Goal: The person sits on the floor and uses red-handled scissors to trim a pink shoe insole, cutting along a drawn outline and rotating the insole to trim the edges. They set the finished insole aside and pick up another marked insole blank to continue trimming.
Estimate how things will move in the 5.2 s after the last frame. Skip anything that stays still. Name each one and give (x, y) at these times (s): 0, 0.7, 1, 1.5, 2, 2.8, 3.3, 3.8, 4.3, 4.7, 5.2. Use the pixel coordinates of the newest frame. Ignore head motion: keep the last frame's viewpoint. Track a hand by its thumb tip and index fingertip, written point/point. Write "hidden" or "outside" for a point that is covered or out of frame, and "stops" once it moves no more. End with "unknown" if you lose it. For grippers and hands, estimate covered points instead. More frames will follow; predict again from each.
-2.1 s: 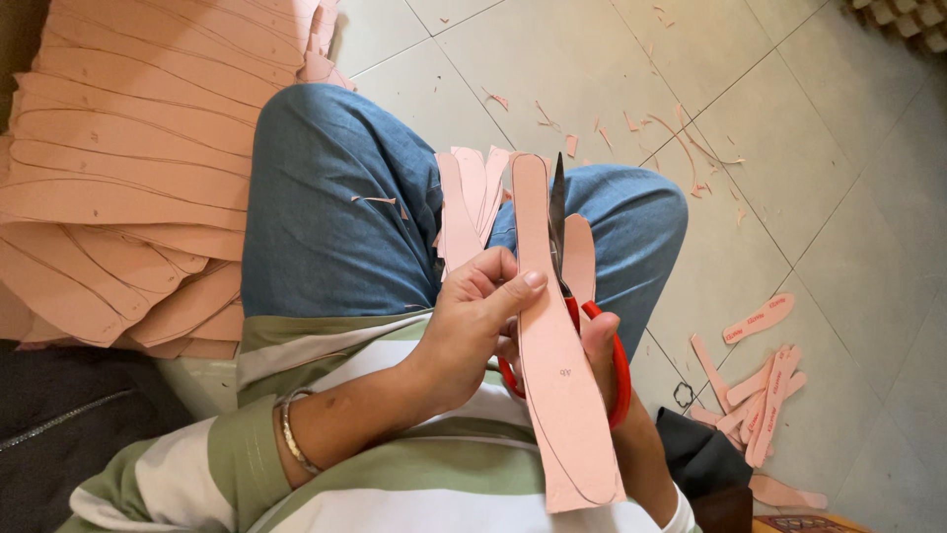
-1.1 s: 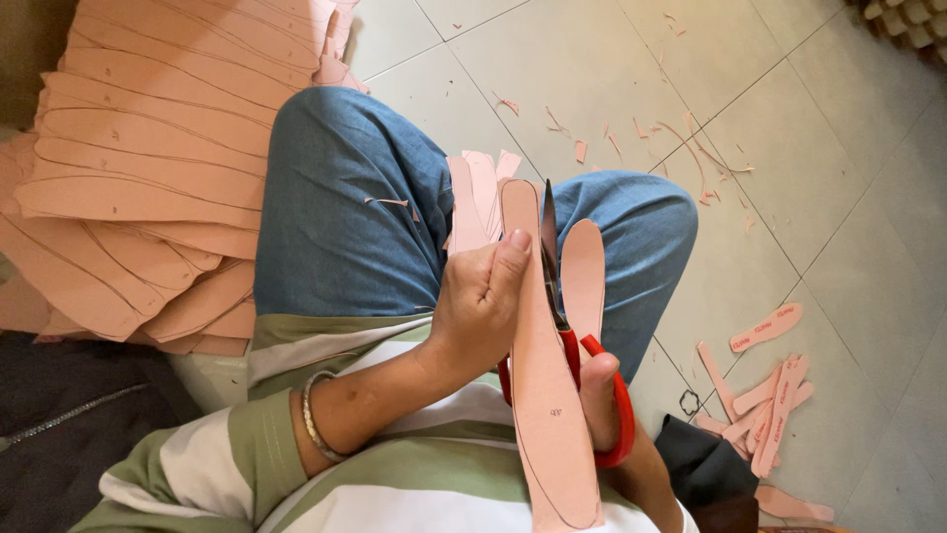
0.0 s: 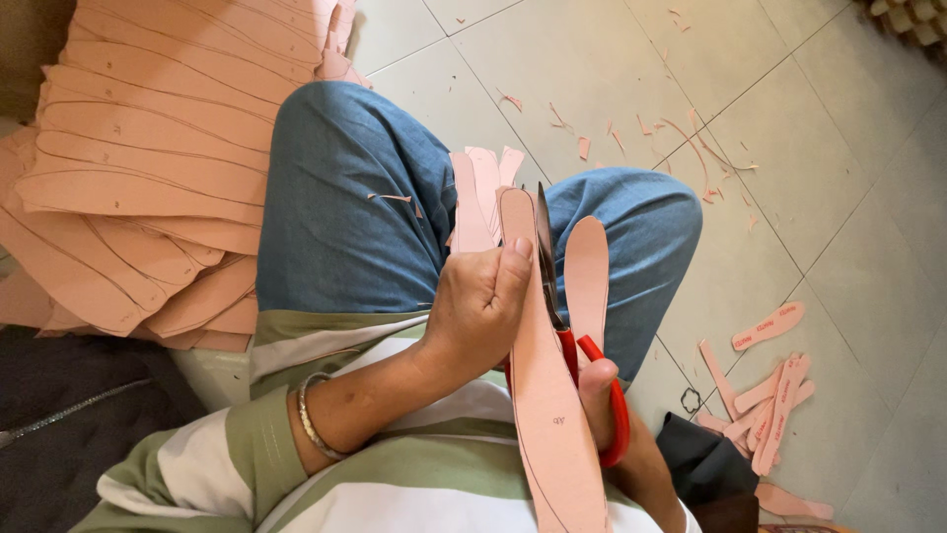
red-handled scissors: (556, 317) (561, 323) (559, 323) (559, 304) (558, 294) (710, 233) (662, 240) (561, 289) (566, 304) (569, 312) (581, 334)
pink insole marked 46: (543, 367) (540, 370) (540, 370) (548, 374) (546, 379) (438, 245) (384, 257) (362, 269) (336, 259) (326, 243) (315, 169)
left hand: (525, 240)/(511, 289) (530, 250)/(517, 300) (527, 252)/(515, 301) (533, 254)/(519, 302) (528, 263)/(520, 308) (620, 267)/(611, 193) (550, 250)/(569, 237) (530, 233)/(528, 209) (534, 243)/(535, 233) (532, 248)/(533, 239) (534, 271)/(500, 259)
right hand: (616, 370)/(508, 364) (615, 385)/(510, 369) (615, 382)/(505, 374) (619, 349)/(514, 344) (627, 347)/(522, 349) (622, 265)/(607, 266) (617, 287)/(580, 266) (599, 377)/(504, 311) (632, 401)/(511, 327) (559, 339)/(526, 347) (655, 410)/(562, 375)

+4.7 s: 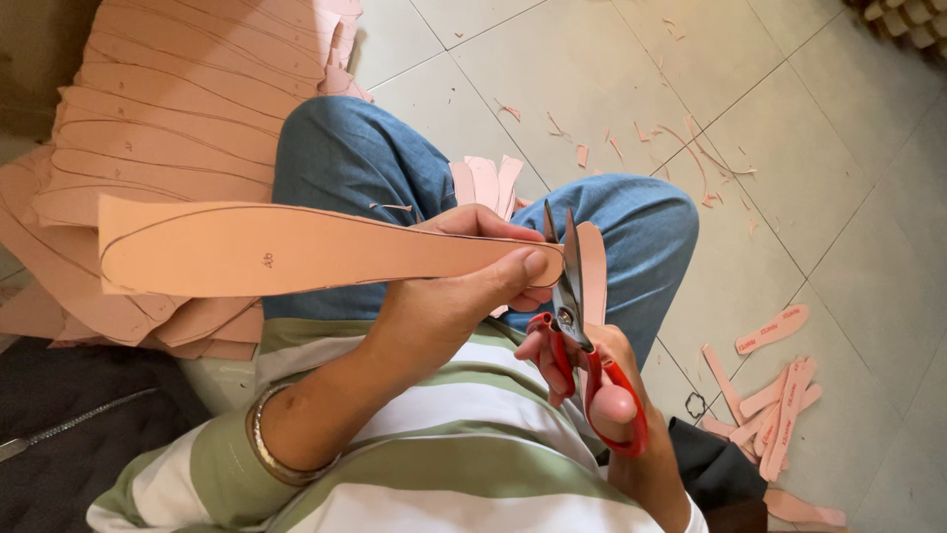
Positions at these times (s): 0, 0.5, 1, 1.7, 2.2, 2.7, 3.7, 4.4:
red-handled scissors: (568, 317) (581, 338) (562, 325) (559, 334) (604, 293) (603, 285) (590, 301) (594, 302)
pink insole marked 46: (329, 252) (317, 180) (411, 102) (443, 100) (530, 157) (543, 239) (550, 292) (551, 299)
left hand: (529, 253)/(530, 244) (530, 276)/(498, 265) (529, 245)/(528, 230) (534, 254)/(528, 247) (550, 314)/(541, 319) (531, 274)/(535, 278) (543, 316)/(543, 327) (539, 321)/(544, 331)
right hand: (559, 344)/(527, 353) (653, 411)/(563, 379) (609, 400)/(532, 364) (613, 401)/(535, 383) (565, 342)/(550, 332) (610, 346)/(547, 303) (627, 366)/(536, 329) (631, 355)/(535, 332)

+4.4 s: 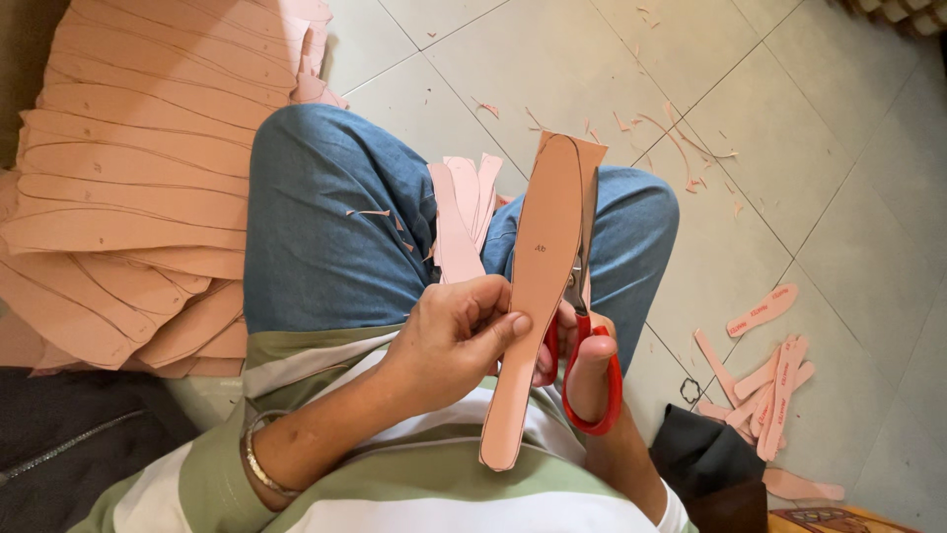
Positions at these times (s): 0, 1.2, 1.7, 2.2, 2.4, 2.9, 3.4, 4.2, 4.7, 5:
red-handled scissors: (579, 296) (584, 280) (584, 277) (583, 277) (587, 277) (657, 246) (659, 230) (537, 303) (537, 308) (534, 313)
pink insole marked 46: (534, 296) (528, 312) (525, 316) (525, 316) (520, 317) (505, 318) (441, 207) (364, 170) (373, 196) (342, 199)
left hand: (524, 319)/(530, 328) (518, 333)/(507, 343) (513, 336)/(506, 344) (511, 336)/(502, 345) (507, 335)/(498, 343) (481, 334)/(476, 333) (501, 333)/(525, 268) (498, 251)/(498, 217) (492, 255)/(501, 247) (493, 262)/(501, 251)
right hand: (616, 347)/(523, 328) (630, 335)/(539, 313) (636, 336)/(544, 319) (632, 328)/(547, 327) (644, 328)/(555, 332) (672, 284)/(602, 279) (589, 244)/(579, 247) (557, 377)/(499, 317) (574, 383)/(490, 327) (565, 394)/(489, 331)

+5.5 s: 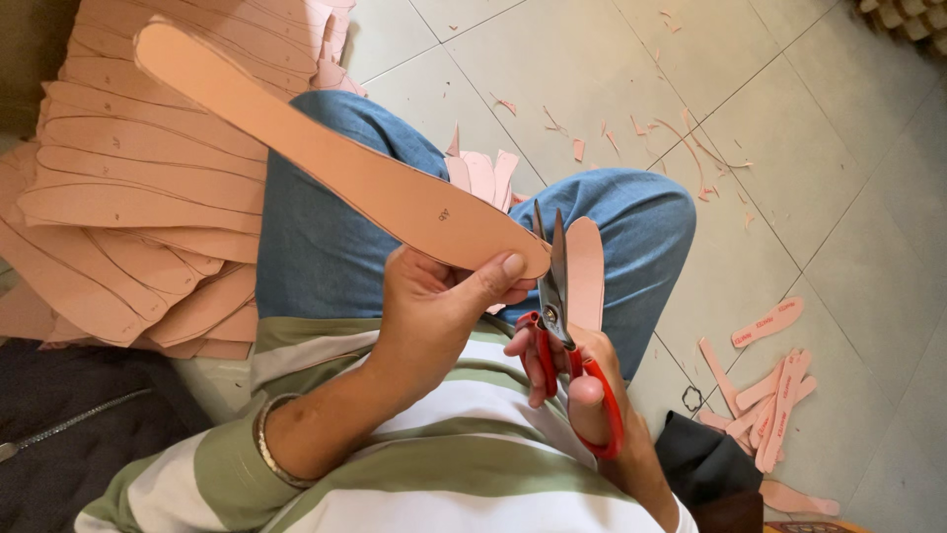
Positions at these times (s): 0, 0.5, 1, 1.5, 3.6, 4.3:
red-handled scissors: (553, 317) (559, 326) (558, 332) (588, 291) (595, 360) (567, 333)
pink insole marked 46: (363, 178) (392, 152) (413, 150) (473, 197) (552, 296) (502, 254)
left hand: (508, 258)/(514, 243) (507, 261)/(514, 253) (508, 266)/(510, 251) (532, 302)/(537, 294) unknown
right hand: (598, 381)/(520, 349) (614, 387)/(538, 374) (616, 386)/(545, 386) (548, 334)/(543, 327) (568, 377)/(597, 376) (515, 352)/(535, 335)

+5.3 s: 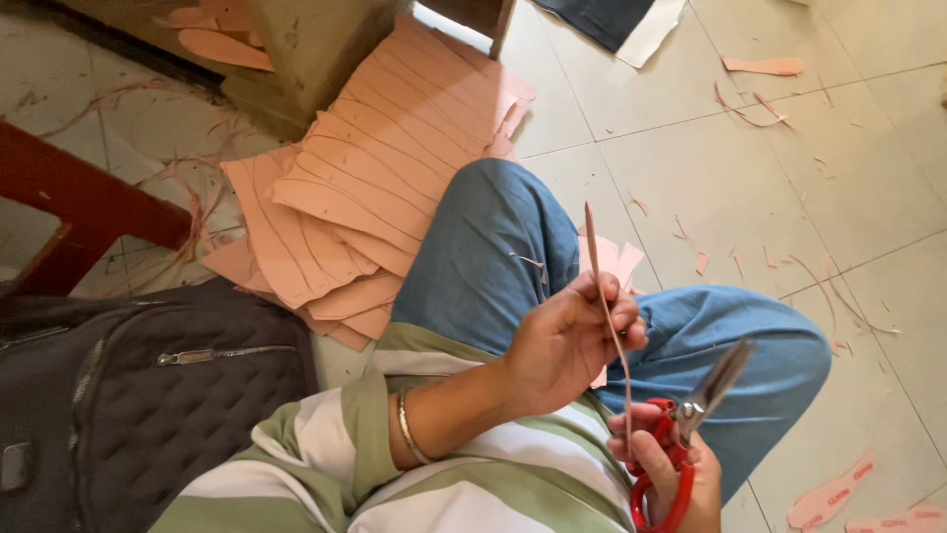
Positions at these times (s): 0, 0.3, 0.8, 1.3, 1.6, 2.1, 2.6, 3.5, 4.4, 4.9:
red-handled scissors: (685, 417) (702, 418) (704, 420) (813, 412) (801, 402) (784, 387) (768, 373) (708, 357) (713, 406) (801, 498)
pink insole marked 46: (610, 318) (610, 339) (595, 343) (805, 296) (807, 281) (810, 255) (760, 275) (644, 257) (726, 345) (770, 427)
narrow pink insole with red print: (226, 49) (226, 49) (226, 49) (223, 45) (221, 39) (229, 61) (238, 89) (624, 235) (737, 369) hidden
left hand: (605, 312)/(617, 293) (611, 294)/(639, 286) (538, 216)/(586, 282) (255, 56)/(243, 39) (265, 71)/(249, 11) (252, 86)/(269, 65) (218, 64)/(239, 55) (552, 317)/(608, 279) (636, 439)/(666, 372) (426, 229)/(414, 185)
right hand: (638, 436)/(636, 413) (644, 441)/(647, 424) (652, 448)/(654, 425) (753, 358)/(771, 344) (590, 299)/(596, 282) (594, 304)/(599, 289) (736, 343)/(738, 329) (633, 371)/(626, 360) (662, 429)/(662, 406) outside

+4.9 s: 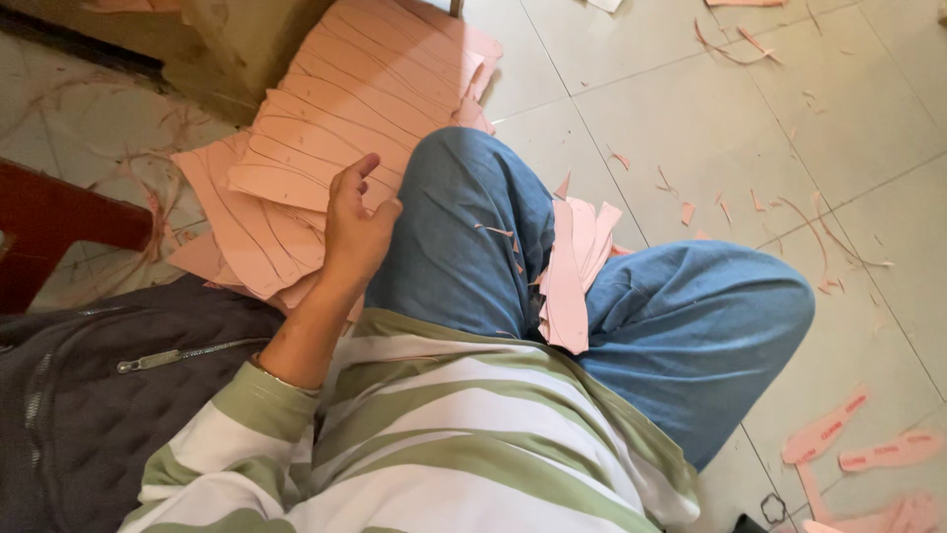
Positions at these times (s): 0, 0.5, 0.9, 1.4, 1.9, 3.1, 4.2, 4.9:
red-handled scissors: (792, 436) (877, 511) (814, 386) (823, 379) (707, 343) (629, 382) (636, 405) (636, 412)
pink insole marked 46: (762, 383) (813, 475) outside stops
outlined pink insole blank: (564, 278) (565, 271) (597, 317) (589, 307) (565, 191) (548, 181) (595, 191) (588, 197)
left hand: (399, 204)/(382, 160) (560, 307)/(538, 285) (542, 282)/(548, 272) (406, 161)/(567, 161) (603, 297)/(619, 281) (622, 339)/(603, 250) (614, 319)/(613, 330) (611, 336)/(616, 348)
right hand: (849, 483)/(855, 478) (826, 485)/(832, 481) (752, 393)/(741, 361) (714, 375)/(717, 357) (633, 361)/(634, 332) (644, 452)/(584, 400) (666, 472)/(594, 438) (668, 464)/(600, 448)

